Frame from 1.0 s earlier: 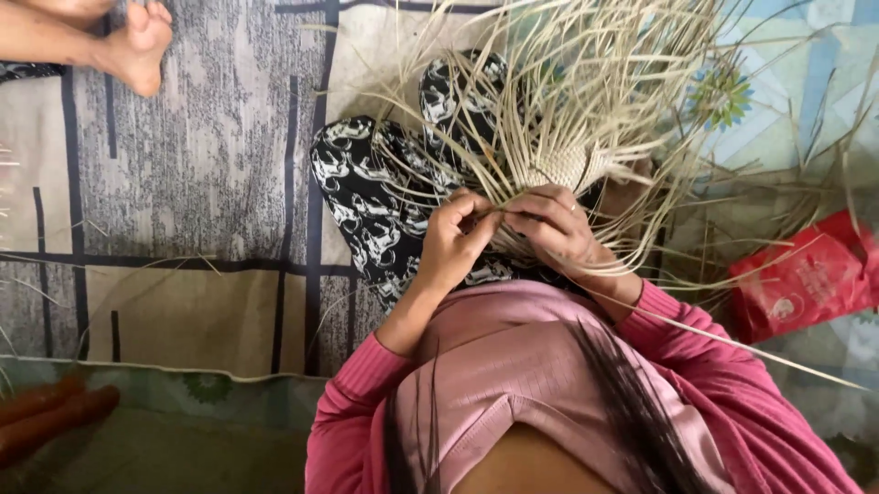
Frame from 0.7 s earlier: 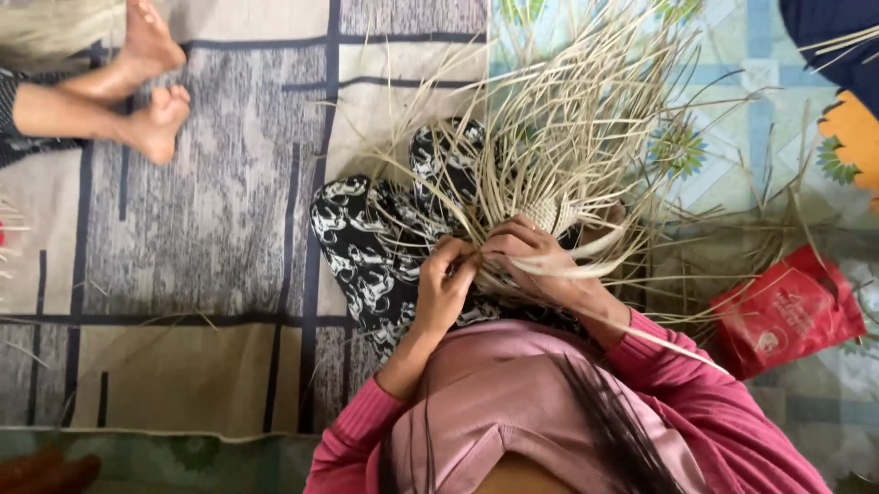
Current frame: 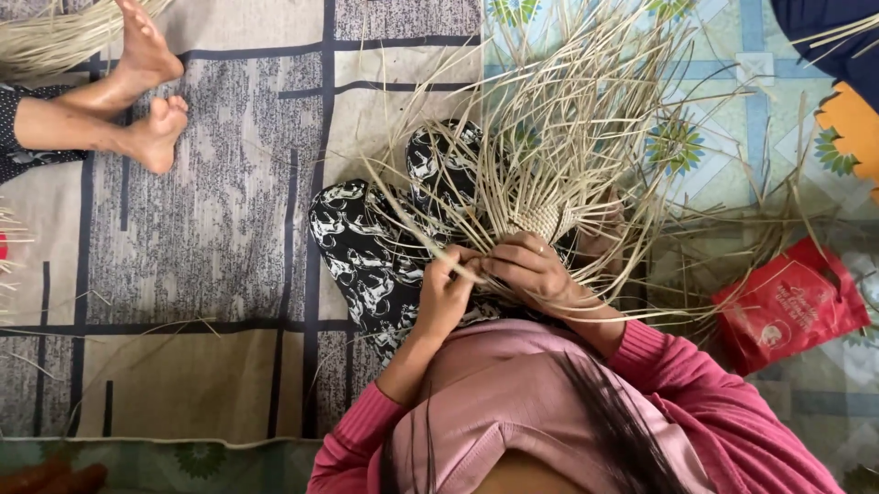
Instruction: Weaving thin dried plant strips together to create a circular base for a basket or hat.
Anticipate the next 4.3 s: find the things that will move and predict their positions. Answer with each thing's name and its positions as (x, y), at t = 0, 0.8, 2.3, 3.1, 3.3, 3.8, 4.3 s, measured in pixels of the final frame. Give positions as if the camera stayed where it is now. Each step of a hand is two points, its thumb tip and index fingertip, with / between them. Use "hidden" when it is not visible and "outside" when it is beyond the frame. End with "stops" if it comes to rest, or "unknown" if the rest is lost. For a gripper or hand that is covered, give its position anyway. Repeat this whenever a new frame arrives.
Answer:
left hand: (477, 262)/(486, 268) (478, 261)/(482, 263) (483, 275)/(487, 275) (475, 262)/(474, 257) (477, 261)/(466, 266) (485, 271)/(487, 271) (477, 272)/(483, 262)

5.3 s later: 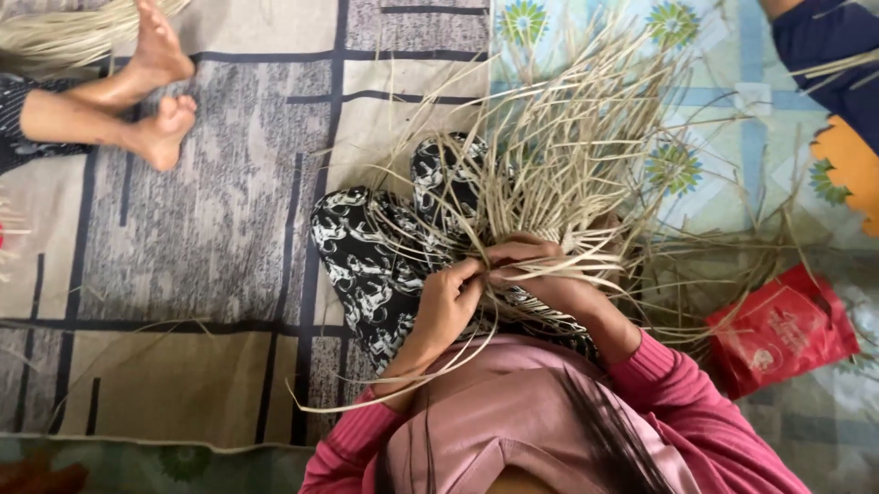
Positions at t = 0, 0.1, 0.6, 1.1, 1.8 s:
right hand: (488, 274)/(486, 258) (493, 271)/(491, 264) (501, 261)/(494, 259) (495, 281)/(500, 279) (498, 252)/(497, 262)

